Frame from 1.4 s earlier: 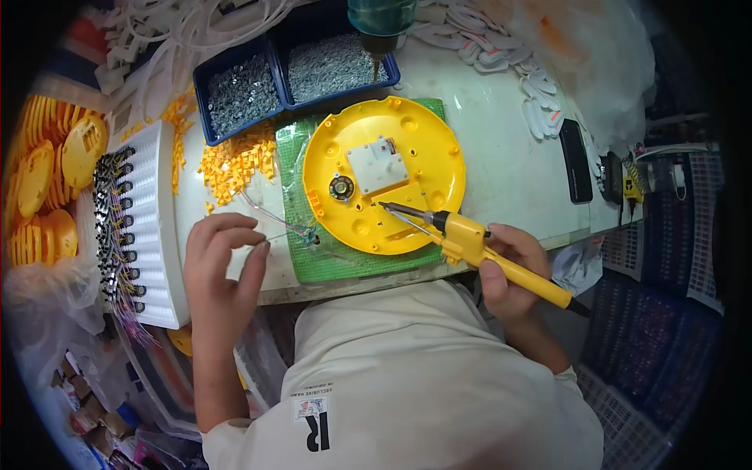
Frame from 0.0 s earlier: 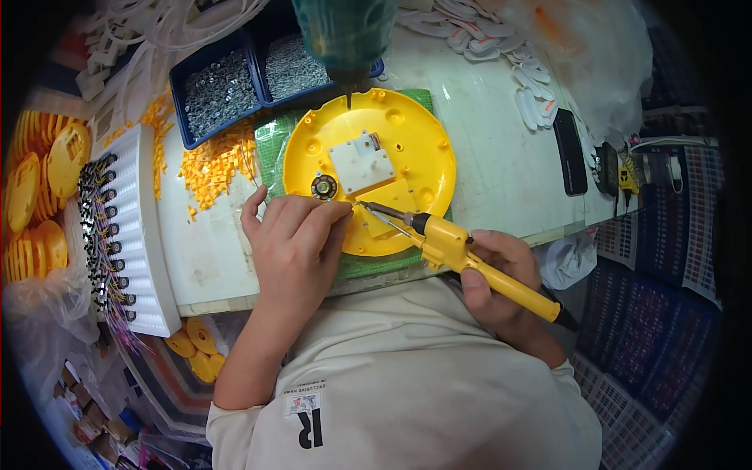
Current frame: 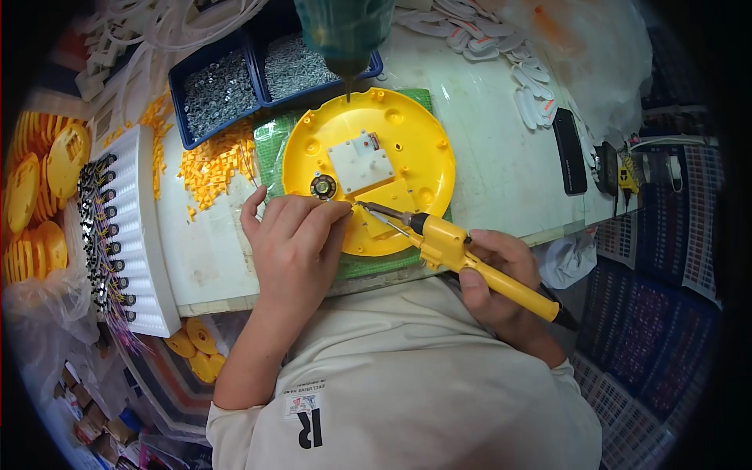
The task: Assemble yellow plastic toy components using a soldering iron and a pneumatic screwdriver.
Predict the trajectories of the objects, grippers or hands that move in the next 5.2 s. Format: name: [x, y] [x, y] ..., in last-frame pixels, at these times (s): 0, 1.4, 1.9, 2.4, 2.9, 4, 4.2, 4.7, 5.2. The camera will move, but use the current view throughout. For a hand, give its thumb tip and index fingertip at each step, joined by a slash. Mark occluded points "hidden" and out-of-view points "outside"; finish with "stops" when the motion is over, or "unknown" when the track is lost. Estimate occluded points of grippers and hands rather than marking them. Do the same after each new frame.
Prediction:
yellow soldering iron: [455, 251] [478, 242] [489, 239] [510, 242] [492, 259] [490, 270] [489, 269] [493, 268] [495, 272]
small green circuit board with wires: hidden hidden [299, 242] [261, 231] hidden [286, 246] stops
left hand: [339, 219]/[342, 210] [344, 219]/[342, 209] [277, 234]/[284, 219] [202, 250]/[201, 243] [302, 232]/[298, 222] [388, 222]/[392, 212] stops
right hand: [456, 273]/[470, 234] [485, 271]/[498, 223] [499, 265]/[511, 217] [508, 257]/[524, 223] [493, 275]/[510, 245] [489, 292]/[515, 259] [491, 293]/[517, 259] [494, 284]/[515, 254] [493, 292]/[517, 261]

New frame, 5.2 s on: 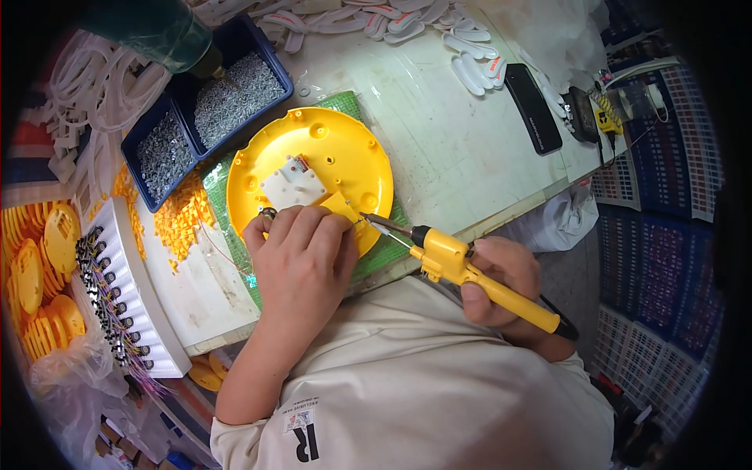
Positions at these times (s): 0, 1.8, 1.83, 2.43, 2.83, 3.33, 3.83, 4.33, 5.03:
yellow soldering iron: [456, 264] [453, 179] [468, 181] [459, 213] [341, 205] [404, 200] [377, 233] [377, 232] [403, 210]
yellow round toy base with gearbox: [309, 190] [312, 230] [313, 230] [312, 227] [321, 225] stops
small green circuit board with wires: [251, 282] [235, 291] [234, 286] hidden hidden hidden hidden hidden hidden
left hand: [344, 235]/[340, 226] [157, 288]/[154, 285] [159, 283]/[155, 281] [346, 266]/[341, 254] [339, 256]/[336, 248] [282, 218]/[274, 221] [290, 213]/[280, 212] [300, 209]/[286, 214] [296, 209]/[283, 212]
right hand: [459, 286]/[478, 249] [386, 228]/[382, 187] [382, 229]/[380, 189] [355, 256]/[366, 220] [373, 240]/[391, 198] [458, 207]/[454, 148] [442, 234]/[432, 203] [443, 234]/[431, 202] [473, 210]/[451, 185]

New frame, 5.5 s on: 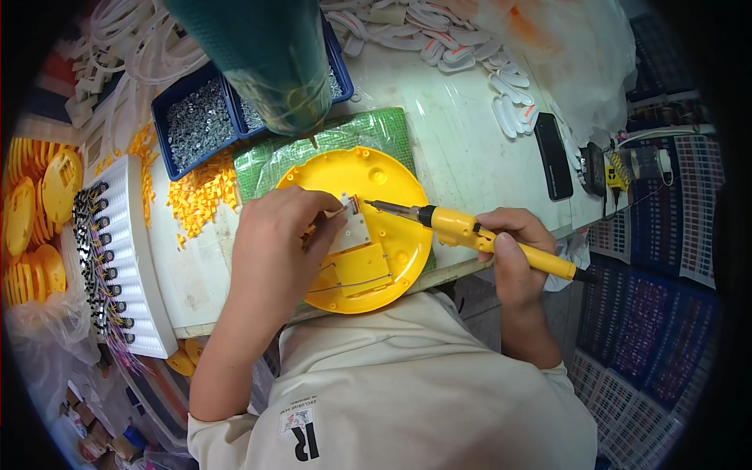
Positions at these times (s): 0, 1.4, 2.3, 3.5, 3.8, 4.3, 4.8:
yellow soldering iron: [474, 235] [487, 231] [635, 210] [620, 186] stops
left hand: [336, 224]/[328, 216] [342, 217]/[332, 217] [315, 213]/[308, 214] [237, 211]/[234, 203] [233, 212]/[231, 206] [238, 197]/[229, 192] [264, 247]/[261, 243]
right hand: [498, 237]/[479, 218] [507, 232]/[488, 215] [640, 219]/[635, 212] [300, 298]/[271, 291] [298, 279]/[267, 265] [296, 268]/[277, 247] [295, 258]/[276, 236]

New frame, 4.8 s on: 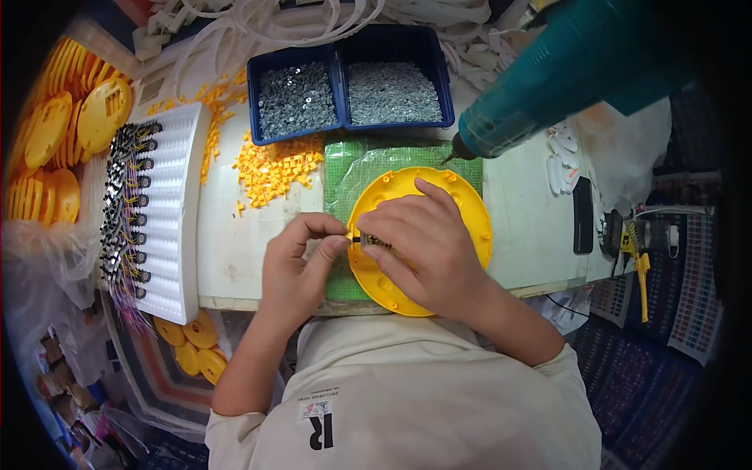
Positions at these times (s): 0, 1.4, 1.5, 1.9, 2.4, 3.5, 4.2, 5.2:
small yellow switch cap: [349, 236] [353, 252] [351, 251] [351, 248] [351, 248] hidden hidden hidden
white oval label piece: hidden hidden hidden hidden hidden hidden [523, 107] [406, 164]
left hand: [337, 235]/[334, 231] [355, 264]/[351, 245] [354, 263]/[348, 244] [354, 256]/[350, 239] [339, 244]/[344, 227] [345, 251]/[371, 230] [369, 252]/[370, 221] [373, 252]/[371, 220]
right hand: [375, 253]/[367, 227] [372, 272]/[364, 245] [374, 273]/[358, 244] [376, 268]/[356, 239] [368, 264]/[362, 236] [454, 234]/[436, 210] [521, 99]/[529, 95] [435, 178]/[424, 160]

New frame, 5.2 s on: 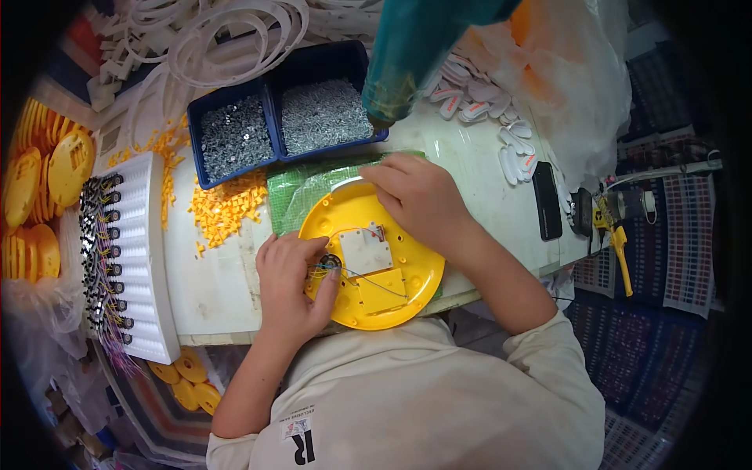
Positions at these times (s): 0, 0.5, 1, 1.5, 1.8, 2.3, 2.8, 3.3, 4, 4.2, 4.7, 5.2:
yellow round cover with center hole: hidden hidden [492, 23] [517, 22] [608, 97] [347, 250] [319, 285] [287, 304] [342, 251] [354, 269] [361, 280] [337, 266]
translucent white plastic ring: hidden hidden hidden hidden hidden hidden hidden hidden [514, 224] [395, 307] [367, 287] [339, 270]
left hand: [329, 274]/[322, 244] [314, 272]/[309, 243] [309, 279]/[302, 253] [307, 273]/[299, 247] [311, 287]/[284, 243] [356, 318]/[334, 246] [231, 340]/[263, 264] [197, 336]/[222, 278] [225, 264]/[281, 221] [235, 259]/[296, 226] [238, 283]/[297, 234] [244, 256]/[256, 238]
right hand: [382, 192]/[367, 176] [504, 53]/[500, 41] [475, 57]/[468, 43] [531, 25]/[532, 28] [636, 134]/[627, 136] [512, 208]/[513, 198] [494, 134]/[499, 121] outside [581, 172]/[580, 131] [457, 221]/[450, 181] [414, 213]/[413, 191] [409, 248]/[402, 229]

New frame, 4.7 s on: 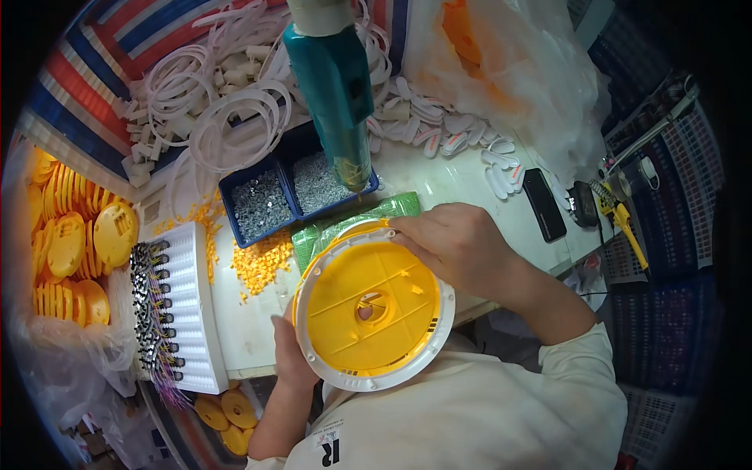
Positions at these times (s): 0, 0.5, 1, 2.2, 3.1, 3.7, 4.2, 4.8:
yellow round cover with center hole: [372, 305] [349, 295] [310, 268] [415, 272] [380, 280] [380, 287] hidden hidden
translucent white plastic ring: [375, 309] [351, 299] [311, 269] hidden hidden hidden hidden hidden
left hand: [273, 314]/[318, 276] [276, 295]/[286, 283] [232, 292]/[255, 274] [315, 304]/[305, 282] [330, 303]/[326, 280] [343, 305]/[313, 248] [341, 329]/[357, 306] [325, 251]/[320, 224]
right hand: [403, 244]/[398, 227] [399, 271]/[398, 259] [383, 330]/[367, 302] [436, 285]/[427, 246] [402, 296]/[386, 269] [440, 269]/[419, 218] [420, 294]/[415, 280] [344, 169]/[345, 167]

